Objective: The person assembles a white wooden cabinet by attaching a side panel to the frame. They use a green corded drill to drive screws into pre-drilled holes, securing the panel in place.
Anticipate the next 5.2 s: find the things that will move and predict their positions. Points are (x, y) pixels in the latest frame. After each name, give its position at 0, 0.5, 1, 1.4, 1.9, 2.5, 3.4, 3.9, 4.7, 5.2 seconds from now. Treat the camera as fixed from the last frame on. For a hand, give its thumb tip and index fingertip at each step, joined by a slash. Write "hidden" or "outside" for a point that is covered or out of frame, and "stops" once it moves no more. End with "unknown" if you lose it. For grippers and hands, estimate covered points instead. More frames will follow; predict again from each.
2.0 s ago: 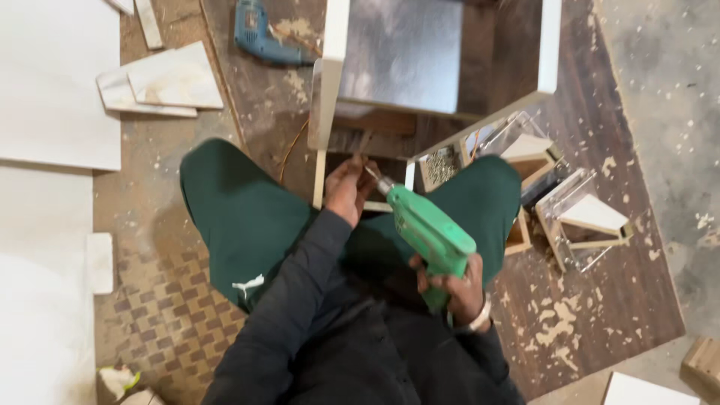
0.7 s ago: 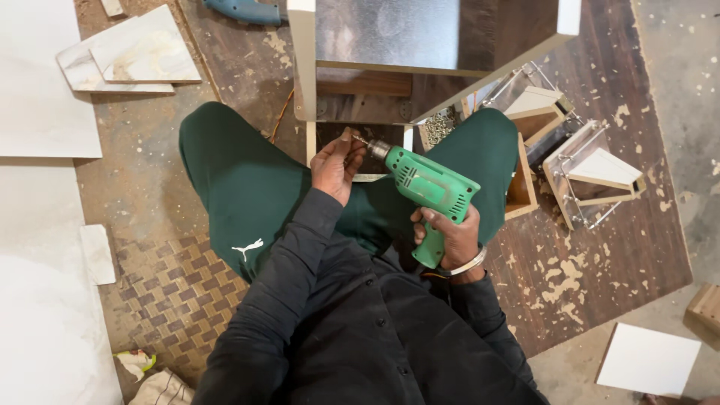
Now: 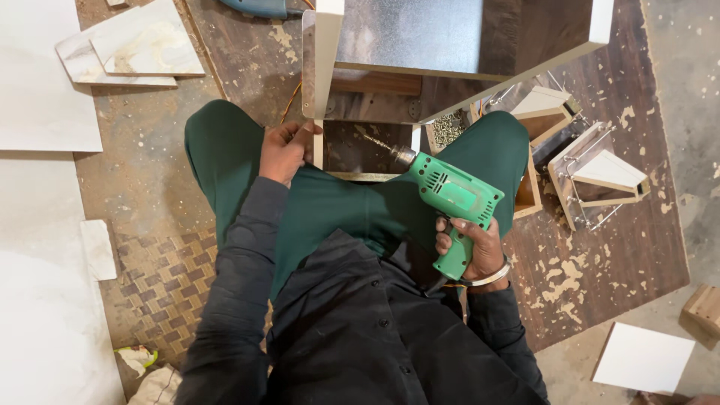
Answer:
green corded drill: (456, 197) (454, 191) (438, 157) (411, 134) (396, 131) (397, 128) (372, 116) (365, 113) (371, 124) (376, 136)
left hand: (312, 127)/(317, 134) (321, 126)/(312, 89) (319, 114)/(317, 103) (318, 113)/(316, 103) (319, 118)/(317, 111) (321, 121)/(315, 109) (322, 122)/(317, 113) (323, 124)/(317, 112) (320, 126)/(317, 118) (320, 128)/(322, 111)
right hand: (458, 220)/(452, 207) (455, 214)/(448, 201) (434, 176)/(431, 165) (412, 156)/(413, 138) (398, 152)/(399, 132) (400, 152)/(400, 129) (385, 143)/(383, 95) (381, 134)/(379, 100) (392, 142)/(394, 117) (400, 141)/(412, 143)

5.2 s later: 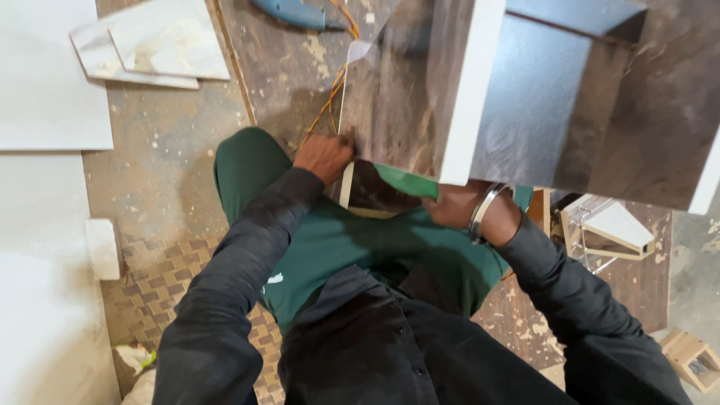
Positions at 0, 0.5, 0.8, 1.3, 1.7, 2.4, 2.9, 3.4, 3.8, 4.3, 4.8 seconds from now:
green corded drill: (408, 182) (408, 169) (423, 167) (450, 235) (457, 236) (450, 244) (460, 246) (485, 258) (481, 259) (476, 260) (471, 259)
handful of small brass screws: hidden hidden hidden hidden (361, 181) (367, 194) (380, 193) (404, 195) (397, 189) (393, 192) (380, 196)
left hand: (346, 153)/(349, 136) (345, 147)/(348, 122) (335, 158)/(331, 148) (349, 164)/(362, 177) (357, 169)/(366, 164) (365, 168)/(372, 175) (375, 170)/(385, 171) (404, 171)/(419, 173) (391, 168)/(402, 171) (394, 176)/(404, 167) (382, 176)/(389, 164)
right hand: (432, 193)/(443, 194) (425, 182)/(419, 160) (430, 195)/(442, 170) (453, 262)/(456, 235) (456, 264)/(460, 239) (449, 270)/(456, 243) (457, 270)/(467, 252) (476, 286)/(485, 266) (474, 286)/(482, 266) (469, 286)/(480, 265) (466, 284)/(476, 263)

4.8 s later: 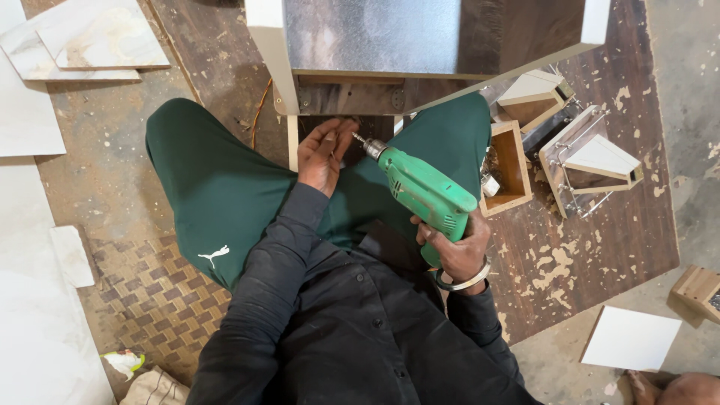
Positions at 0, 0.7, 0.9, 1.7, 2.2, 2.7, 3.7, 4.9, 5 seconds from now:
green corded drill: (428, 196) (424, 199) (430, 200) (493, 219) (487, 216) (461, 200) (431, 171) (413, 112) (412, 113)
left hand: (333, 133)/(340, 121) (342, 135)/(350, 136) (343, 136)/(353, 137) (407, 125)/(383, 100) (411, 125)/(383, 96) (411, 127)/(392, 106) (404, 129)/(388, 106) (411, 120)/(396, 95) (412, 118)/(396, 91)
right hand: (427, 223)/(434, 199) (425, 226)/(436, 198) (431, 227)/(440, 200) (482, 248)/(482, 223) (475, 241)/(479, 217) (447, 222)/(460, 203) (421, 198)/(451, 163) (393, 113)/(399, 102) (393, 112)/(399, 95)

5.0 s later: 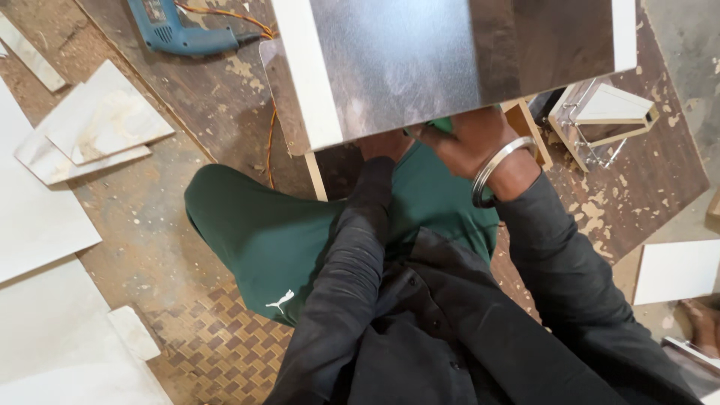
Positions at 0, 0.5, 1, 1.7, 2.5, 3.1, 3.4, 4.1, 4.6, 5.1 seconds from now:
green corded drill: (434, 126) (428, 134) (416, 139) (456, 219) (444, 206) (446, 203) (449, 206) (452, 200) (447, 198) (444, 197)
left hand: (418, 118)/(395, 95) (410, 126)/(400, 107) (404, 124)/(388, 105) (348, 147)/(356, 140) (345, 151)/(347, 147) (345, 148)/(356, 153) (341, 150)/(353, 151) (345, 147)/(356, 149) (340, 146)/(353, 139) (353, 152)/(362, 144)
right hand: (415, 130)/(416, 111) (415, 143)/(433, 140) (406, 151)/(421, 129) (462, 238)/(473, 191) (451, 228)/(461, 182) (456, 229)/(467, 180) (461, 230)/(470, 181) (465, 224)/(472, 176) (457, 222)/(466, 174) (454, 217)/(462, 173)

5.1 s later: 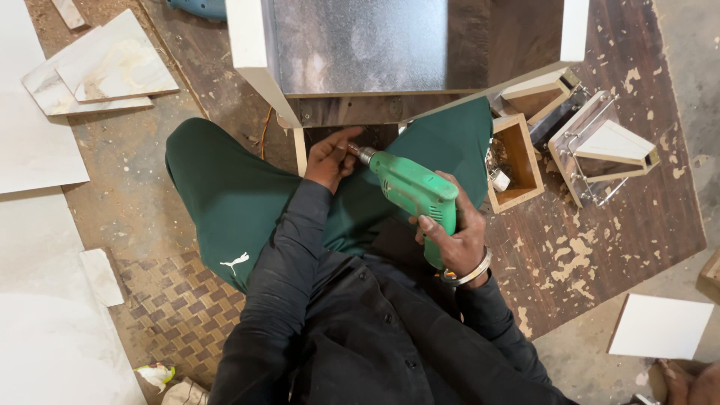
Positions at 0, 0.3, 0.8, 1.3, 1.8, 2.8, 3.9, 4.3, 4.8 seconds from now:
green corded drill: (416, 194) (419, 189) (428, 186) (415, 116) (410, 90) hidden hidden hidden hidden
left hand: (345, 140)/(356, 135) (342, 137)/(350, 138) (350, 130)/(356, 136) (364, 81)/(365, 72) (375, 54)/(372, 49) (377, 26)/(372, 16) (374, 40)/(368, 25) (371, 55)/(366, 39) (363, 72)/(357, 56)
right hand: (422, 215)/(439, 173) (426, 210)/(441, 170) (431, 202)/(447, 162) (410, 135)/(442, 87) (401, 84)/(417, 73) (394, 21)/outside (407, 13)/outside (410, 39)/(420, 14) (413, 71)/(421, 49)

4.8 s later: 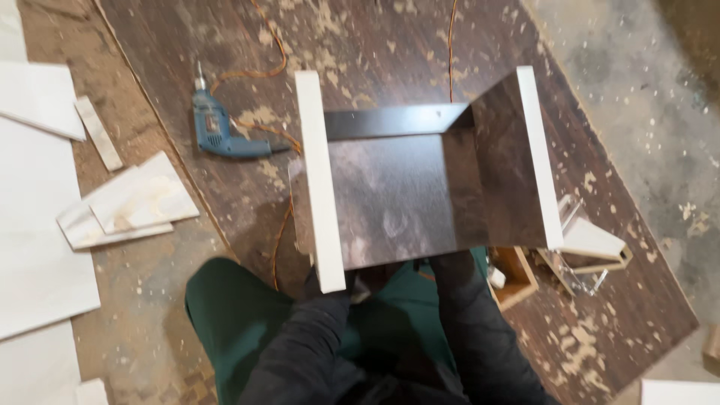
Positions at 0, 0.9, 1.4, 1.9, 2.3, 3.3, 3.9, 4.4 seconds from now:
green corded drill: hidden (405, 251) (411, 305) (432, 316) (427, 316) (400, 228) (396, 228) hidden
left hand: (366, 197)/(360, 183) (357, 251)/(358, 244) (335, 257)/(345, 252) (331, 245)/(346, 244) (333, 247)/(346, 248) (352, 170)/(337, 150) (346, 186)/(345, 173) (280, 165)/(292, 150)
right hand: (412, 200)/(417, 184) (400, 262)/(427, 226) (422, 327)/(428, 287) (444, 339)/(444, 300) (437, 340)/(441, 298) (382, 185)/(389, 166) (367, 179)/(373, 151) (378, 174)/(384, 148)

